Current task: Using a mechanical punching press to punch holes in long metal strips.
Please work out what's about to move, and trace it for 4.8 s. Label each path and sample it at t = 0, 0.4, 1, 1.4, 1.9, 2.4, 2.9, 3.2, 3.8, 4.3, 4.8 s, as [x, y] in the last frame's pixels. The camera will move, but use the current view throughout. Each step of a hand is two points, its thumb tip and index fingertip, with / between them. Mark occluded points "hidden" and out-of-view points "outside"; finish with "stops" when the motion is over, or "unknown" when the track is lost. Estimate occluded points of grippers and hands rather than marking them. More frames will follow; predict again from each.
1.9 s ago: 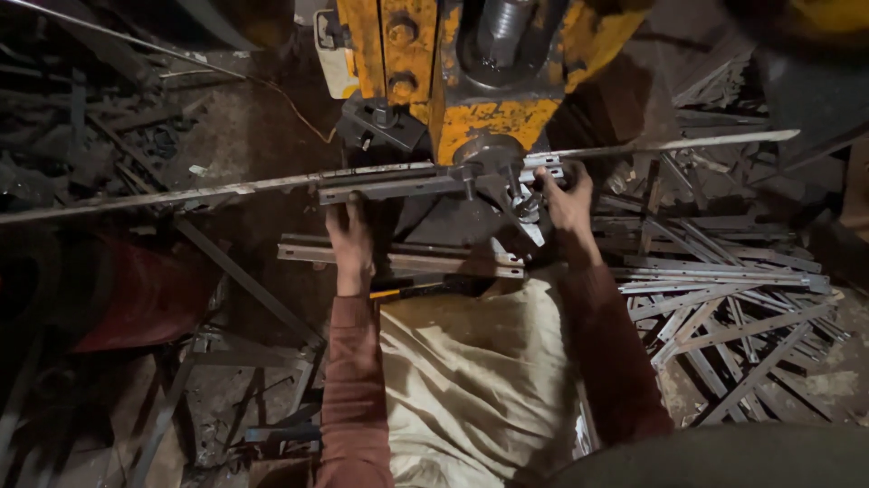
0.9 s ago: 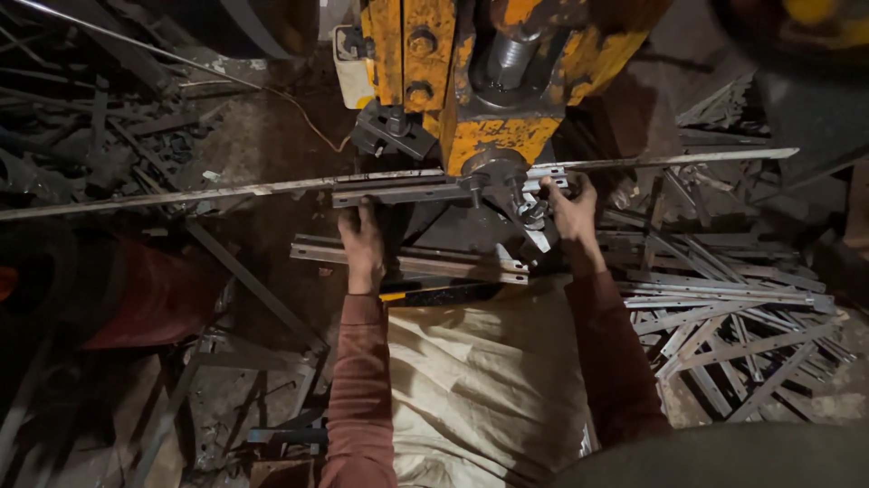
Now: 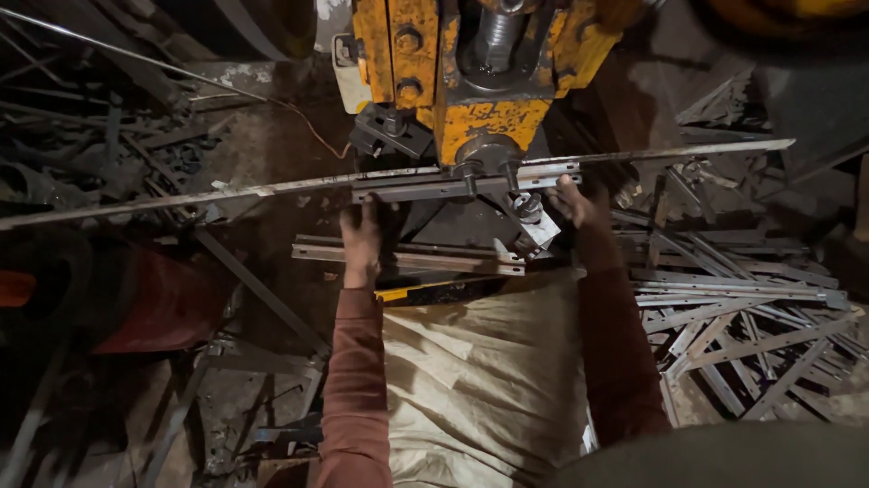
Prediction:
pair of short slotted metal strips: [467, 180] [492, 183] [523, 178] stops
left hand: [372, 202]/[375, 203] [382, 198]/[395, 204] [418, 195]/[413, 194] [417, 193]/[410, 195] [414, 195]/[404, 197] [417, 194]/[414, 196] stops
right hand: [565, 177]/[559, 174] [588, 176]/[593, 167] [591, 181]/[617, 174] [587, 180]/[614, 166] stops

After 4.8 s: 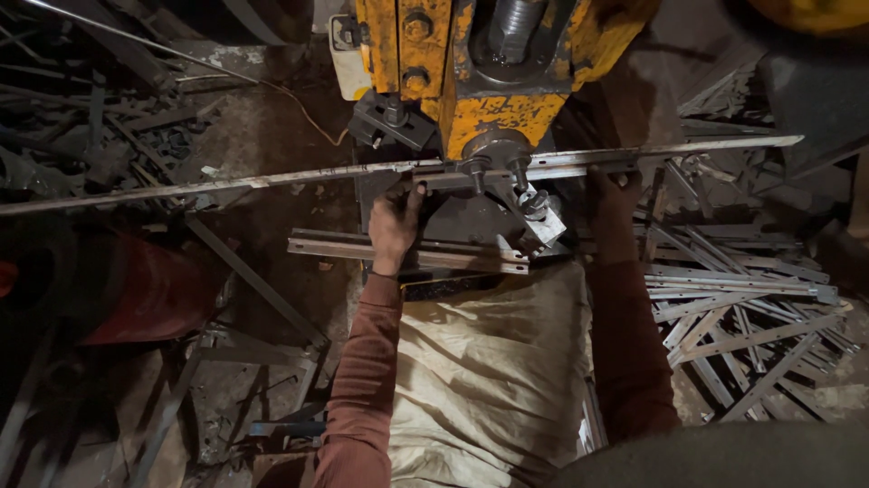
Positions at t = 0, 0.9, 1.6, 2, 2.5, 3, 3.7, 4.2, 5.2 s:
pair of short slotted metal strips: [524, 169] [525, 171] [526, 169] [530, 171] [529, 170] [529, 170] [554, 174] stops
left hand: [421, 186]/[414, 188] [420, 188]/[413, 186] [421, 188]/[415, 186] [424, 188]/[420, 186] [423, 187]/[419, 185] [424, 188]/[418, 190] [446, 203]/[435, 205] [457, 195]/[442, 198] [456, 192]/[436, 195]
right hand: [592, 170]/[618, 159] [591, 170]/[617, 162] [591, 169]/[617, 156] [600, 172]/[627, 160] [592, 171]/[628, 150] [588, 162]/[617, 153] [604, 171]/[623, 155] [620, 166]/[635, 149] [618, 164]/[626, 149]

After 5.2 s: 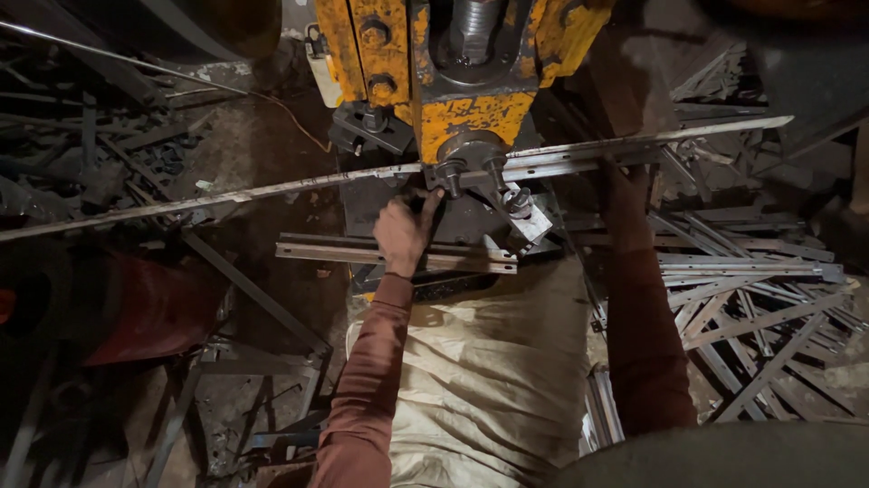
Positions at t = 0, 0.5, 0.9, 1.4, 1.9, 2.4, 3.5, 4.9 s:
pair of short slotted metal strips: [543, 167] [542, 165] [544, 164] [542, 165] [542, 159] [543, 156] [548, 160] [472, 302]
left hand: [440, 193]/[421, 198] [440, 193]/[422, 197] [440, 194]/[419, 200] [440, 194]/[422, 199] [439, 190]/[421, 195] [441, 190]/[419, 197] [447, 191]/[427, 203] [472, 345]/[467, 341]
right hand: [603, 157]/[611, 142] [605, 157]/[613, 140] [607, 154]/[616, 139] [605, 155]/[618, 140] [605, 153]/[614, 139] [605, 151]/[617, 138] [611, 153]/[624, 137] [552, 310]/[550, 310]

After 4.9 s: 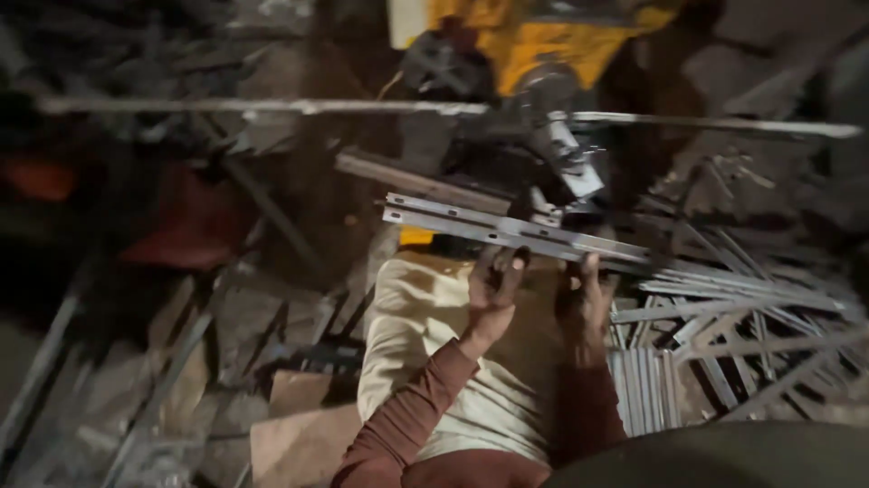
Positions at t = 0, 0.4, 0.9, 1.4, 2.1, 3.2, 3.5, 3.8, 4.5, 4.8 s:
pair of short slotted metal strips: [523, 236] [363, 285] [192, 428] hidden hidden hidden hidden hidden hidden hidden
pair of short grey metal strips: hidden hidden hidden hidden hidden [686, 406] [648, 326] [490, 256] [385, 144] [384, 139]
left hand: [524, 263]/[518, 262] [365, 297]/[356, 292] [223, 405]/[212, 406] [230, 411]/[202, 414] [331, 329]/[299, 326] [412, 299]/[413, 287] [514, 320]/[513, 308] [475, 267]/[474, 243] [361, 144]/[370, 152] [360, 140]/[366, 140]
right hand: [595, 260]/[591, 262] [441, 283]/[441, 267] [456, 289]/[455, 275] [511, 290]/[514, 281] [652, 334]/[667, 331] [681, 438]/[691, 425] [655, 365]/[656, 349] [497, 274]/[489, 250] [434, 194]/[457, 150] [436, 190]/[462, 149]

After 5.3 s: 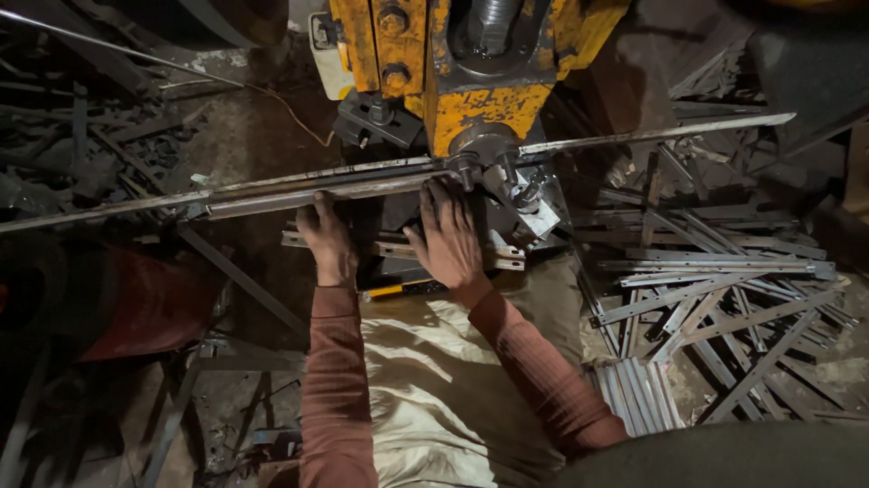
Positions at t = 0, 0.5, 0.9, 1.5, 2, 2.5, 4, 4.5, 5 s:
pair of short grey metal strips: [342, 190] [344, 188] [346, 187] [347, 188] [348, 189] [352, 186] [362, 179] [390, 174] [411, 178]
left hand: [316, 191]/[326, 192] [318, 190]/[328, 193] [319, 190]/[328, 193] [321, 190]/[331, 192] [320, 190]/[330, 193] [321, 191]/[327, 192] [332, 179]/[341, 191] [361, 177]/[368, 178] [369, 183]/[385, 179]
right hand: [408, 229]/[427, 184] [409, 227]/[428, 184] [411, 226]/[430, 183] [411, 227]/[432, 185] [411, 223]/[432, 183] [413, 220]/[432, 182] [416, 222]/[439, 178] [438, 210]/[473, 173] [463, 210]/[487, 178]

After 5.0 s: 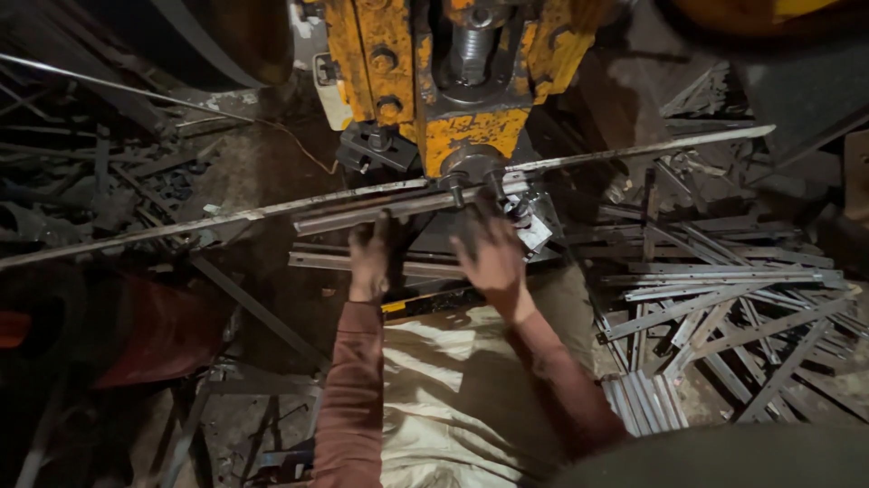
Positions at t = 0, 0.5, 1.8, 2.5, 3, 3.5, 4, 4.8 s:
pair of short grey metal strips: [410, 207] [429, 202] stops
left hand: [371, 213]/[386, 209] [380, 212]/[388, 213] [356, 215]/[361, 209] stops
right hand: [460, 237]/[482, 205] [530, 191]/[537, 187] [537, 190]/[541, 187] [534, 187]/[541, 180] [536, 186]/[542, 180] [536, 185]/[540, 183] [532, 187]/[537, 186] [530, 185]/[532, 186]

